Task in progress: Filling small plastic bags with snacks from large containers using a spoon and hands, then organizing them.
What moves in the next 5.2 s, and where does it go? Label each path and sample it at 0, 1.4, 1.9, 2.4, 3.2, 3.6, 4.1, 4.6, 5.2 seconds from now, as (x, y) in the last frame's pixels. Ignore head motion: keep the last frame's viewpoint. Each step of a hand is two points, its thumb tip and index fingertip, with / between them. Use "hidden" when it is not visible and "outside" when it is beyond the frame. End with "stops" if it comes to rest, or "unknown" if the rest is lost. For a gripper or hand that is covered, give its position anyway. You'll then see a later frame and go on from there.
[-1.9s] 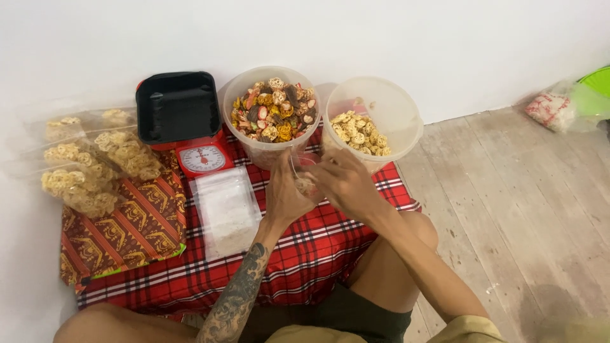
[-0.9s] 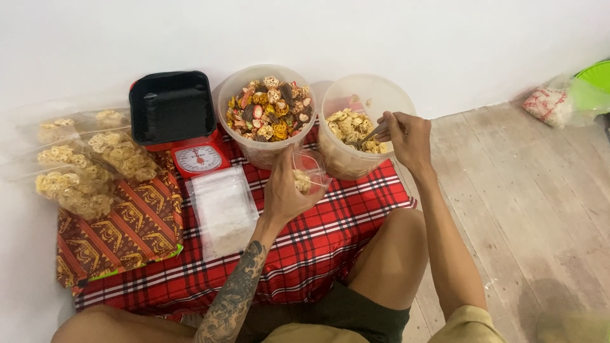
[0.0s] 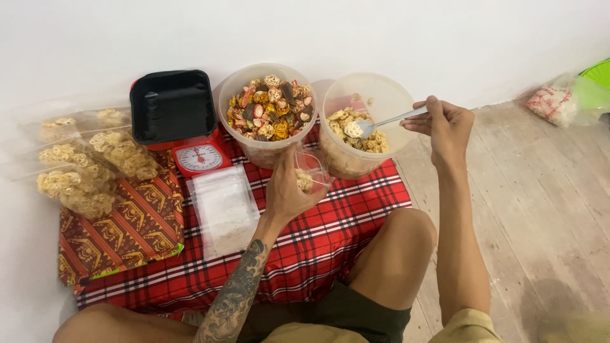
metal spoon: (389, 120) hidden hidden (316, 167) (365, 133) (381, 127) (348, 142) (318, 164) (376, 111)
right hand: (435, 99)/(418, 107) (313, 174)/(308, 170) (309, 173)/(306, 169) (324, 163)/(319, 160) (378, 113)/(369, 123) (424, 105)/(408, 113) (380, 116)/(368, 126) (327, 152)/(320, 151) (420, 92)/(401, 98)

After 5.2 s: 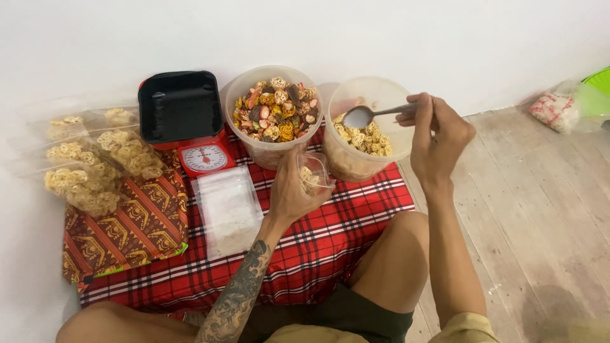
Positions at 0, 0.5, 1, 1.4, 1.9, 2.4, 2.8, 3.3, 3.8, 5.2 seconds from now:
metal spoon: (381, 112) (363, 135) (381, 132) (375, 130) (331, 157) (321, 160) (321, 161) (320, 162) (319, 162) (372, 118)
right hand: (426, 94)/(406, 100) (372, 117)/(368, 128) (417, 110)/(404, 119) (423, 100)/(405, 111) (345, 146)/(340, 145) (329, 160)/(324, 156) (316, 180)/(307, 177) (316, 177)/(309, 176) (330, 164)/(326, 160) (412, 106)/(398, 112)

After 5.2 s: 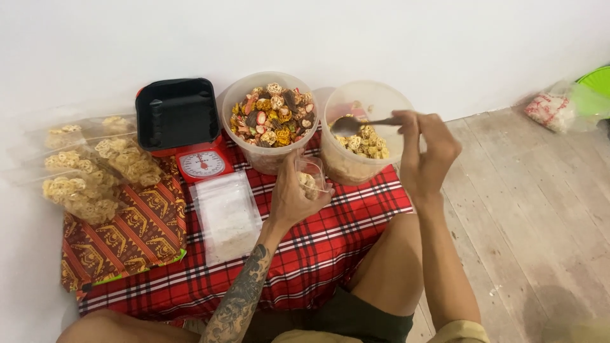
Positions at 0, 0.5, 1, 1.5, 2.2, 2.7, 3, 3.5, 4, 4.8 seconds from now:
small clear zip bag of snacks: (310, 180) (311, 180) (307, 182) (299, 179) (278, 186) (274, 187) (277, 187) (276, 189) (274, 190) (274, 203)
metal spoon: (368, 123) (360, 148) stops
left hand: (335, 192)/(306, 149) (338, 194)/(305, 150) (339, 193)/(300, 150) (323, 198)/(287, 159) (264, 187)/(261, 169) (259, 185)/(259, 184) (254, 184)/(257, 182) (255, 185)/(257, 185) (256, 186)/(257, 185) (281, 201)/(274, 186)
right hand: (406, 110)/(393, 116) (359, 143)/(362, 154) (373, 135)/(377, 120) (321, 175)/(319, 171) (302, 170)/(297, 172) (297, 186)/(296, 185) (302, 178)/(300, 177) (298, 180)/(297, 180) (297, 184)/(296, 184) (286, 194)/(285, 185)

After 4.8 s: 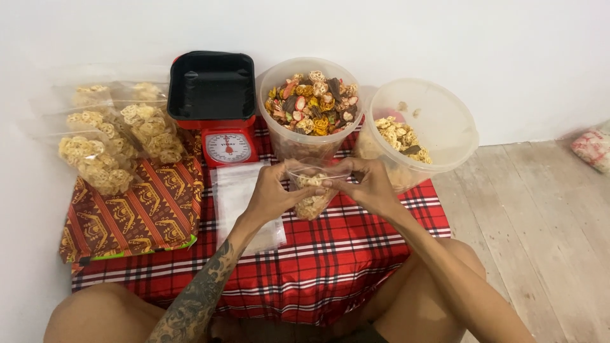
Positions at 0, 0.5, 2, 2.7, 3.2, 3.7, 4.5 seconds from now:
small clear zip bag of snacks: (312, 191) (316, 196) (314, 175) (321, 177) (312, 185) (315, 172) (319, 180)
metal spoon: (413, 151) (413, 151) (413, 151) (413, 151) (413, 151) (413, 151) (404, 141)
left hand: (320, 190)/(314, 173) (319, 186)/(314, 174) (302, 169)/(303, 166) (302, 167)/(301, 166) (321, 187)/(314, 161) (349, 198)/(290, 141) (338, 197)/(306, 140)
right hand: (326, 184)/(326, 173) (323, 185)/(324, 169) (343, 168)/(340, 168) (346, 166)/(347, 166) (340, 174)/(337, 171) (335, 166)/(333, 162) (406, 136)/(406, 130)

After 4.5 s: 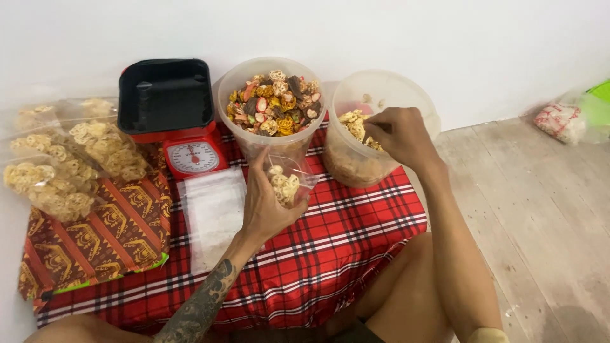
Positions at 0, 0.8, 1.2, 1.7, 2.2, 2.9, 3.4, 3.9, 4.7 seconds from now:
small clear zip bag of snacks: (287, 184) (300, 187) (299, 185) (299, 185) (296, 184) stops
metal spoon: (368, 136) (386, 129) (398, 123) (386, 122) (330, 147) (295, 173) (305, 168) (307, 169) (390, 118)
left hand: (308, 199)/(269, 146) (319, 205)/(290, 151) (319, 204)/(288, 150) (319, 203)/(288, 151) (318, 203)/(283, 149) (315, 199)/(277, 150) stops
right hand: (367, 131)/(366, 125) (411, 108)/(402, 111) (437, 101)/(427, 105) (432, 96)/(421, 98) (351, 128)/(347, 126) (305, 175)/(296, 167) (321, 167)/(312, 161) (325, 162)/(319, 158) (423, 90)/(415, 93)

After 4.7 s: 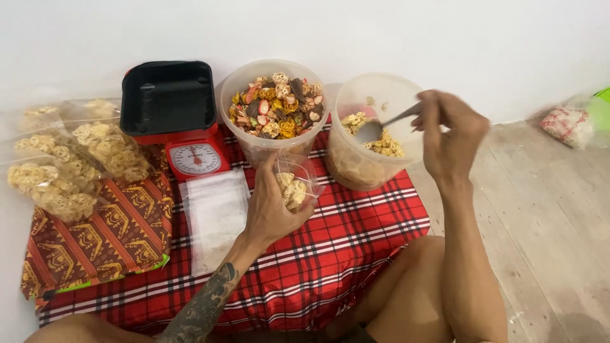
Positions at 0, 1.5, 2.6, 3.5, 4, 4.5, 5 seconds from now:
small clear zip bag of snacks: (295, 186) (294, 186) (293, 186) (296, 187) (314, 185) (316, 182) (308, 181)
metal spoon: (393, 120) (395, 133) (386, 138) (397, 133) (393, 120) (338, 153) (391, 120)
left hand: (315, 204)/(279, 152) (317, 204)/(278, 151) (315, 204)/(278, 152) (318, 205)/(283, 152) (336, 197)/(300, 146) (332, 196)/(301, 144) (335, 195)/(290, 146)
right hand: (427, 93)/(419, 96) (418, 105)/(410, 110) (395, 118)/(390, 122) (428, 111)/(418, 115) (440, 91)/(430, 93) (351, 141)/(347, 140) (412, 102)/(407, 103)

